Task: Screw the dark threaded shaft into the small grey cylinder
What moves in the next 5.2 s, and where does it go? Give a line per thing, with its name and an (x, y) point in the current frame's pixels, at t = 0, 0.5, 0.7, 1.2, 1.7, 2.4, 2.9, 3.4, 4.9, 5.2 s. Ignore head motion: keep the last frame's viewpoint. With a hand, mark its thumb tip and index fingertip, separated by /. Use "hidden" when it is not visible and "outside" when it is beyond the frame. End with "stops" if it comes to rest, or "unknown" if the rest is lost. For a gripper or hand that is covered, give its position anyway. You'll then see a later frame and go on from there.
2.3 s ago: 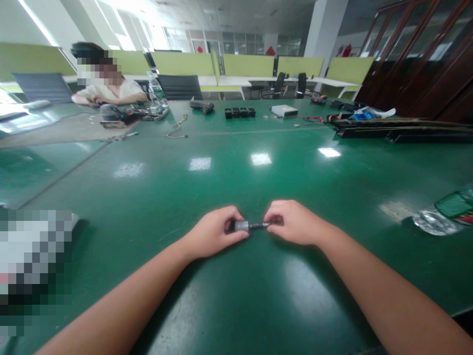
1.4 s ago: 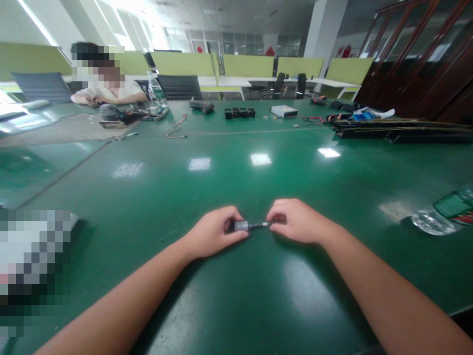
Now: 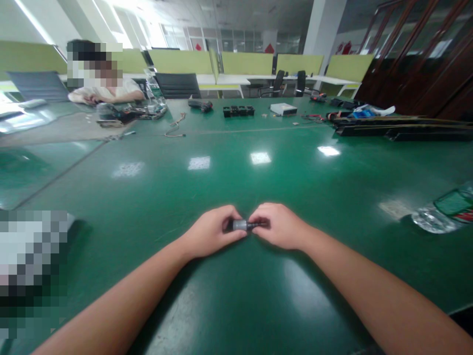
right hand: (255, 230)/(250, 228) (257, 230)/(252, 228) (257, 230)/(252, 228) (259, 230)/(254, 228) (262, 228)/(257, 227) (266, 228)/(260, 227) (269, 228)/(264, 226) (276, 223)/(270, 222) (259, 232)/(251, 223) (255, 231)/(249, 227)

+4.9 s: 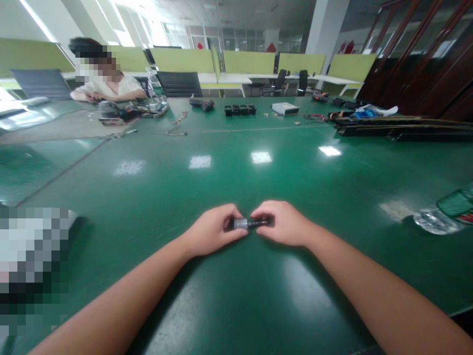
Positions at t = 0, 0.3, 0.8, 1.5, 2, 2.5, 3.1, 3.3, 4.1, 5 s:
right hand: (260, 231)/(252, 222) (256, 230)/(250, 225) (258, 229)/(253, 226) (261, 229)/(256, 227) (262, 229)/(258, 227) (264, 228)/(259, 226) (267, 227)/(263, 227) (268, 227)/(264, 226) (277, 225)/(273, 222) (263, 230)/(253, 217)

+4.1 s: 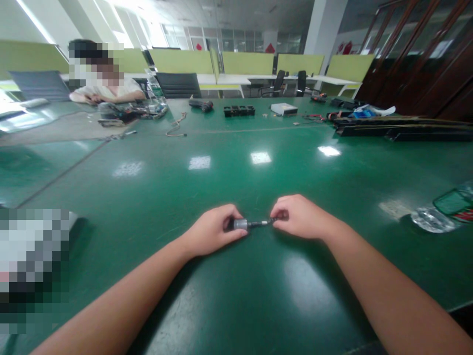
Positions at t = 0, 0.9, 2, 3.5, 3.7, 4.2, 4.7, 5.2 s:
right hand: (276, 224)/(272, 222) (263, 229)/(252, 217) (258, 229)/(254, 227) (260, 228)/(256, 226) (260, 227)/(255, 225) (266, 227)/(258, 227) (266, 228)/(259, 226) (271, 226)/(264, 224)

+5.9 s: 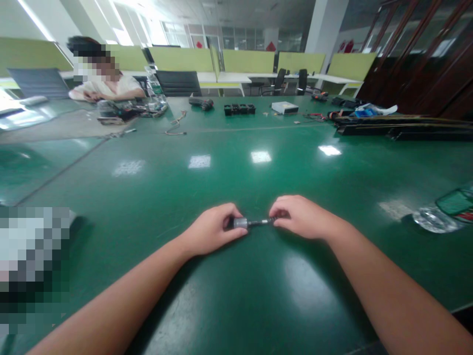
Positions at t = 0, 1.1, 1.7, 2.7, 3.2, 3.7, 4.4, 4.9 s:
right hand: (275, 223)/(271, 221) (262, 230)/(252, 218) (255, 229)/(250, 224) unknown

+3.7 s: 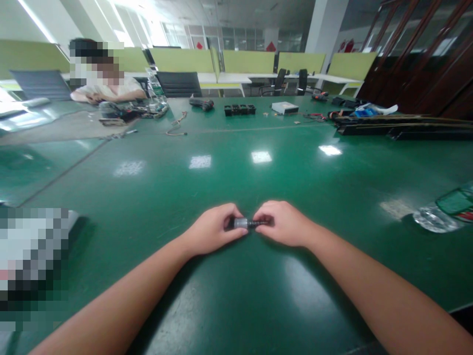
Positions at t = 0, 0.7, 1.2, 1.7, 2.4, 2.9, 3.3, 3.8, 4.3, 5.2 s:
right hand: (258, 228)/(255, 225) (261, 227)/(258, 225) (263, 227)/(261, 224) (265, 227)/(264, 224) (270, 226)/(268, 223) (274, 224)/(272, 221) (263, 226)/(260, 222) (261, 231)/(252, 217) (256, 230)/(251, 222) (256, 228)/(253, 227)

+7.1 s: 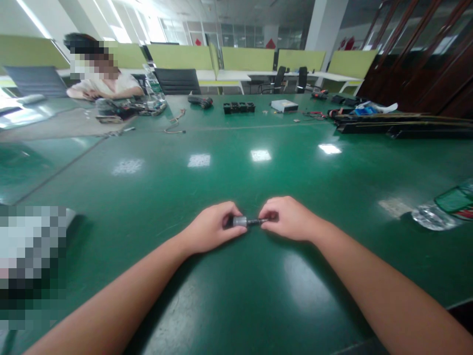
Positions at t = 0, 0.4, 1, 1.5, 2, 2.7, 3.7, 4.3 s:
right hand: (264, 226)/(261, 223) (265, 226)/(263, 223) (275, 223)/(272, 221) (273, 219)/(271, 217) (271, 223)/(269, 221) (261, 229)/(243, 206) (254, 226)/(248, 222) (253, 225)/(249, 223)

